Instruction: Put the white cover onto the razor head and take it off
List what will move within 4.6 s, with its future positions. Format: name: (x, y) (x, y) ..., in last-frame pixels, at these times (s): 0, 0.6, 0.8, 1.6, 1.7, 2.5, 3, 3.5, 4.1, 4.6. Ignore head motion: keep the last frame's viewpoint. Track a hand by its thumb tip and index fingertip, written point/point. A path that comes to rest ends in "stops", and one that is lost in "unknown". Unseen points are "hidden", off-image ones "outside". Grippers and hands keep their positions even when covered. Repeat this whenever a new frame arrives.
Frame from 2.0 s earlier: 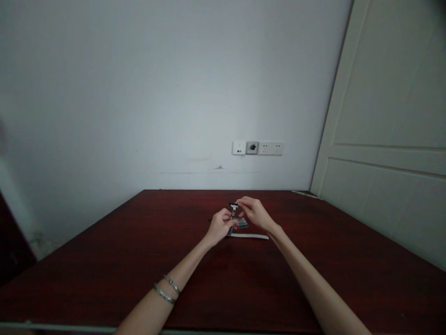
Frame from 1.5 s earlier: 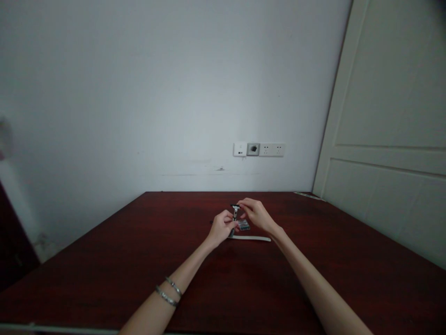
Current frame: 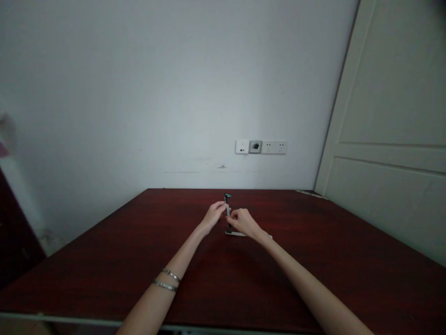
teal razor blade cartridge: hidden (217, 220) (217, 220) (217, 220) (217, 220) (223, 212) (227, 211) (228, 213) (248, 216) (248, 221)
left hand: (226, 205)/(228, 203) (212, 217)/(216, 216) (214, 218)/(218, 218) (217, 219)/(219, 220) (217, 219)/(219, 221) (220, 209)/(223, 212) (223, 209)/(227, 212) (224, 211)/(228, 214) (238, 224)/(238, 209) (247, 227)/(243, 209)
right hand: (229, 217)/(232, 225) (228, 225)/(231, 222) (229, 225)/(231, 222) (237, 210)/(242, 218) (238, 208)/(243, 216) (237, 208)/(235, 209) (232, 211)/(230, 210) (232, 212)/(231, 215) (252, 214)/(251, 215) (252, 219)/(250, 219)

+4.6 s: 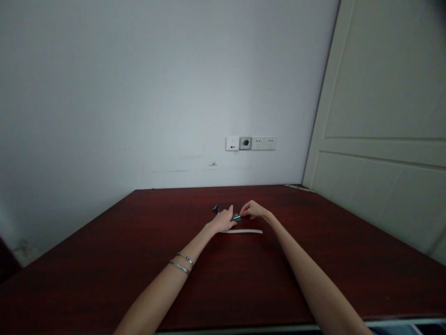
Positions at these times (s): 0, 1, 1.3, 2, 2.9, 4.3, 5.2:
black and silver razor: (216, 209) (216, 209) (216, 209) (216, 209) (221, 207) (284, 213) (286, 215)
clear plastic cartridge tray: (236, 219) (236, 219) (236, 219) (236, 219) hidden (236, 215) (256, 217)
teal razor blade cartridge: (238, 218) (236, 217) (235, 217) (235, 217) hidden (236, 215) (255, 217)
left hand: (237, 224)/(233, 206) (235, 224)/(233, 203) (235, 224)/(233, 203) (229, 207)/(229, 196) (215, 196)/(215, 195) (233, 220)/(234, 209) (254, 226)/(254, 206)
right hand: (242, 215)/(240, 216) (240, 216)/(238, 217) (240, 216)/(239, 218) (237, 209)/(235, 211) (222, 210)/(222, 206) (284, 215)/(287, 217) (261, 226)/(255, 215)

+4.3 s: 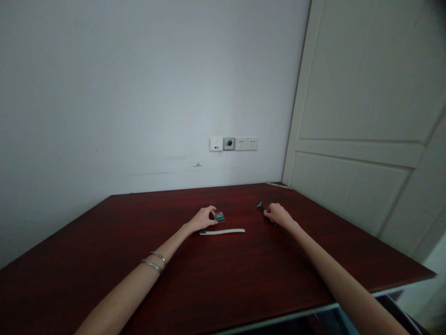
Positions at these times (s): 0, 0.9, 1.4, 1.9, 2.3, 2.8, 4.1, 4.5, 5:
white toothbrush: (223, 232) (223, 232) (223, 232) (223, 232) (223, 232) (225, 233) (254, 204) (290, 213) (291, 216)
clear plastic cartridge tray: (220, 217) (238, 217) (276, 207) (277, 213) stops
teal razor blade cartridge: (220, 217) (238, 217) (276, 207) (277, 213) hidden hidden hidden hidden hidden
left hand: (217, 222)/(218, 210) (237, 227)/(237, 206) (221, 222)/(222, 218) (213, 222)/(215, 224) (221, 228)/(223, 226) (224, 236)/(226, 233) (223, 199)/(223, 197) (196, 198)/(197, 199) (190, 203)/(191, 204)
right hand: (266, 213)/(268, 215) (243, 226)/(237, 215) (279, 212)/(272, 195) (281, 219)/(273, 199) (268, 207)/(260, 196) (247, 221)/(240, 218) (262, 211)/(263, 215) (294, 218)/(297, 222) (295, 219)/(299, 225)

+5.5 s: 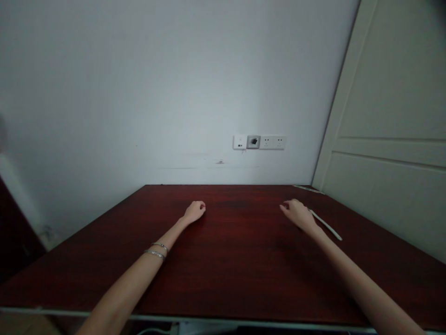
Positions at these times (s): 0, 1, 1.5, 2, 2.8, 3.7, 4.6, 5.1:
black and silver razor: (295, 218) (295, 218) (295, 218) (295, 218) (292, 215) (259, 198) (246, 201) (213, 210)
left hand: (204, 207)/(206, 208) (223, 218)/(218, 210) (222, 217)/(218, 210) (222, 217)/(218, 210) (221, 217)/(218, 211) (237, 203)/(236, 201) (247, 196)/(245, 201) (217, 204)/(214, 207)
right hand: (281, 206)/(284, 206) (243, 214)/(245, 208) (244, 214)/(245, 210) (257, 205)/(255, 200) (293, 218)/(295, 216) (261, 202)/(258, 200) (246, 208)/(243, 204) (285, 204)/(284, 201)

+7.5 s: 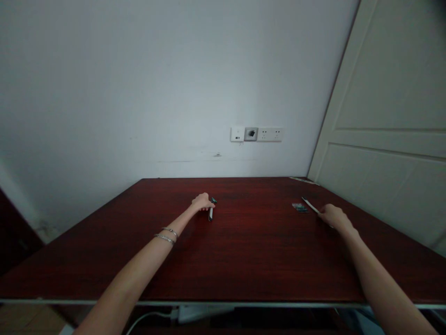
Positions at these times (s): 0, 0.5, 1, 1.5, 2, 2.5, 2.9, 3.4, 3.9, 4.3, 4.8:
white toothbrush: (316, 210) (300, 193) (249, 184) (237, 191) (226, 210) stops
clear plastic cartridge tray: (299, 207) (299, 207) (299, 207) (299, 207) (299, 207) (299, 207) (299, 207) (299, 207) (295, 205) (259, 201) (242, 208)
left hand: (214, 208)/(208, 210) (220, 199)/(216, 201) (245, 184)/(243, 192) (239, 188)/(237, 194) (228, 203)/(225, 204) (227, 210)/(225, 209) (226, 209)/(225, 209) (225, 201)/(219, 209) (211, 192)/(207, 201) (208, 197)/(205, 204) (195, 195)/(195, 199)
right hand: (320, 215)/(319, 215) (302, 198)/(301, 198) (253, 194)/(251, 195) (239, 201)/(240, 199) (246, 205)/(249, 206) (269, 213)/(268, 212) (295, 205)/(289, 197) (305, 211)/(294, 197) (295, 207)/(292, 195) (262, 205)/(258, 190) (245, 213)/(238, 195)

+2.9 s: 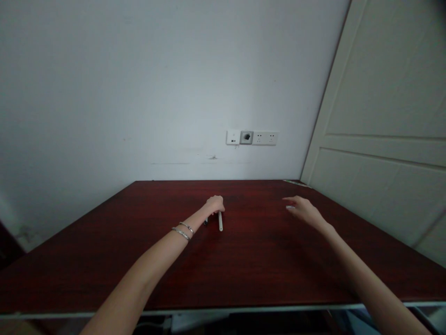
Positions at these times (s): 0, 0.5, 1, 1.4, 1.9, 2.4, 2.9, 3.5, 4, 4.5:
clear plastic cartridge tray: (293, 210) (293, 210) (289, 208) (254, 204) (238, 211) stops
left hand: (221, 213)/(220, 213) (221, 204)/(214, 213) (206, 196)/(202, 205) (203, 200)/(200, 208) (190, 199)/(190, 202) (194, 203)/(190, 201) (193, 204)/(191, 203) (194, 204)/(191, 202) (201, 202)/(197, 206) (209, 212)/(204, 213)
right hand: (289, 208)/(283, 200) (298, 214)/(288, 200) (289, 210)/(286, 198) (257, 209)/(253, 193) (240, 216)/(234, 198) (246, 206)/(246, 199) (255, 204)/(255, 201) stops

